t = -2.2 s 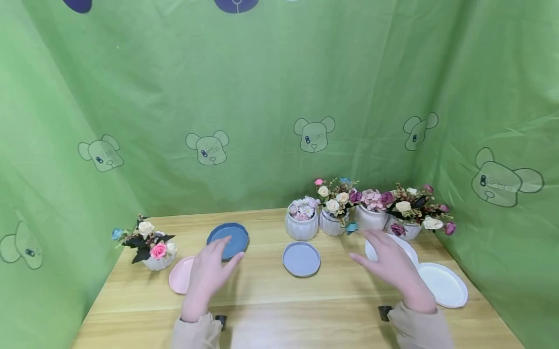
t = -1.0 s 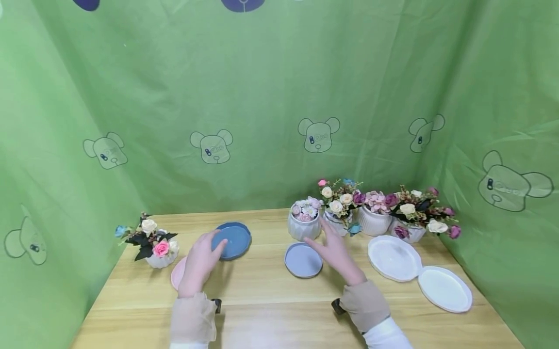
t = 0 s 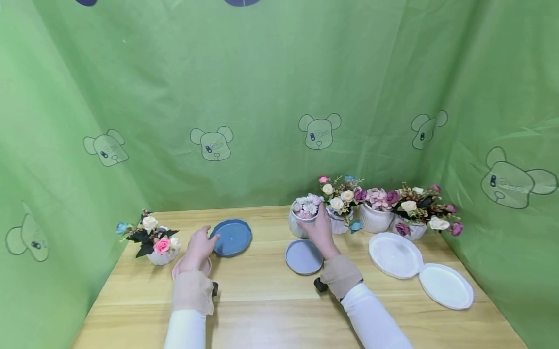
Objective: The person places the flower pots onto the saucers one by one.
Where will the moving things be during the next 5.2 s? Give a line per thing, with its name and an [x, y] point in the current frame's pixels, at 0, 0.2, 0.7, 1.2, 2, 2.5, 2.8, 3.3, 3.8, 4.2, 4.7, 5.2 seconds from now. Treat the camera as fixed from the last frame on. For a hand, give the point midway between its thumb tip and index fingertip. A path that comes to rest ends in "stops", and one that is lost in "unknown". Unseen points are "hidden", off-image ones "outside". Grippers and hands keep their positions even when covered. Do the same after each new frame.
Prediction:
white ribbed pot with pale pink blossoms: [305, 218] [305, 218] [304, 217] [304, 216] [291, 214] [271, 214] [258, 216] [235, 224] [226, 226] stops
right hand: [324, 211] [323, 209] [322, 207] [321, 207] [307, 204] [288, 204] [275, 207] [252, 213] [243, 214] stops

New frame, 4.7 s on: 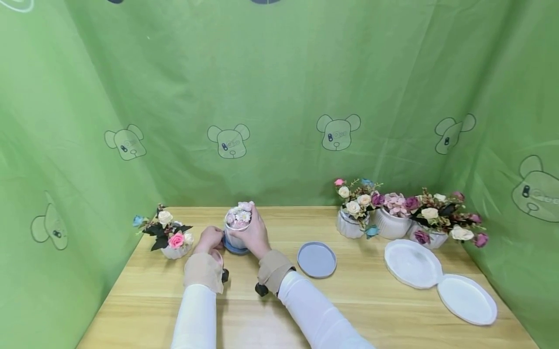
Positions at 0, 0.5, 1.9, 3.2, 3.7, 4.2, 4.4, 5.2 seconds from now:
left hand: [238, 233] [238, 233] [229, 215] [159, 238] [167, 248] [183, 249] [186, 246] [188, 243]
right hand: [256, 216] [256, 217] [267, 224] [237, 265] stops

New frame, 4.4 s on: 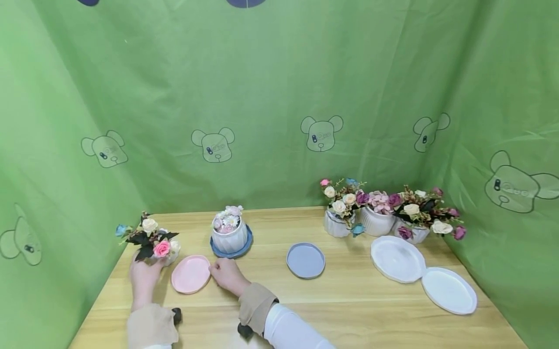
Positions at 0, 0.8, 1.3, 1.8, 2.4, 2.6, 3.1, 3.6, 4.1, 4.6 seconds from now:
white pot with pink rose and dark leaves: [158, 249] [159, 249] [159, 249] [160, 250] [163, 247] [164, 246] [170, 250] [178, 255] [182, 258] [189, 260]
left hand: [172, 253] [175, 249] [176, 250] [178, 251] [178, 246] [181, 244] [187, 247] [193, 254] [196, 259] [202, 262]

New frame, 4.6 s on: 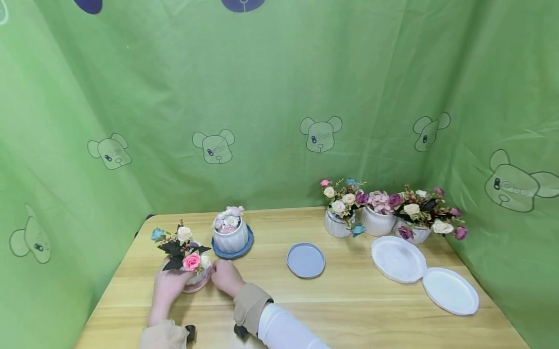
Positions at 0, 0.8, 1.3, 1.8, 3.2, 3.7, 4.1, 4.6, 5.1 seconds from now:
left hand: [203, 262] [203, 264] [201, 261] [199, 265] [157, 260] [161, 251] [194, 243] [245, 236] [293, 244]
right hand: [227, 271] [228, 272] [228, 270] [227, 271] [239, 265] [270, 254] [297, 241] [321, 234] [333, 234]

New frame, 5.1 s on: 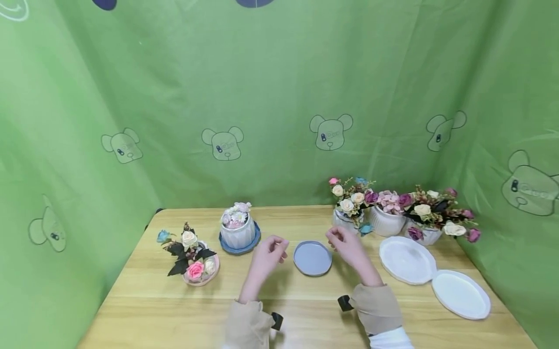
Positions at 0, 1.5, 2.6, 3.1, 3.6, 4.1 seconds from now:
left hand: [300, 241] [307, 261] stops
right hand: [340, 233] [372, 230] [359, 217] [359, 215] [360, 214] [363, 212]

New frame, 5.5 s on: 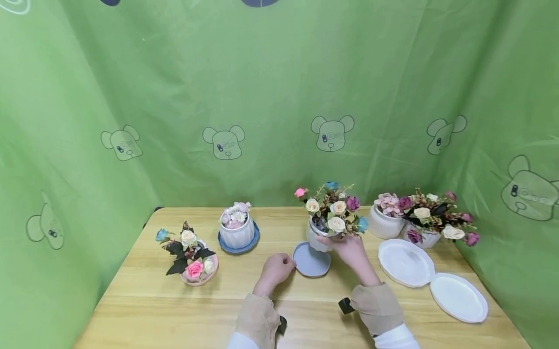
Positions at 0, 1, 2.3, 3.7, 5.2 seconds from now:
white ribbed pot with multicolored roses: [326, 225] [315, 243] [311, 247] stops
left hand: [306, 264] [305, 264] [306, 265] [305, 264] [297, 255]
right hand: [342, 226] [332, 238] [330, 246] [330, 246] [381, 246]

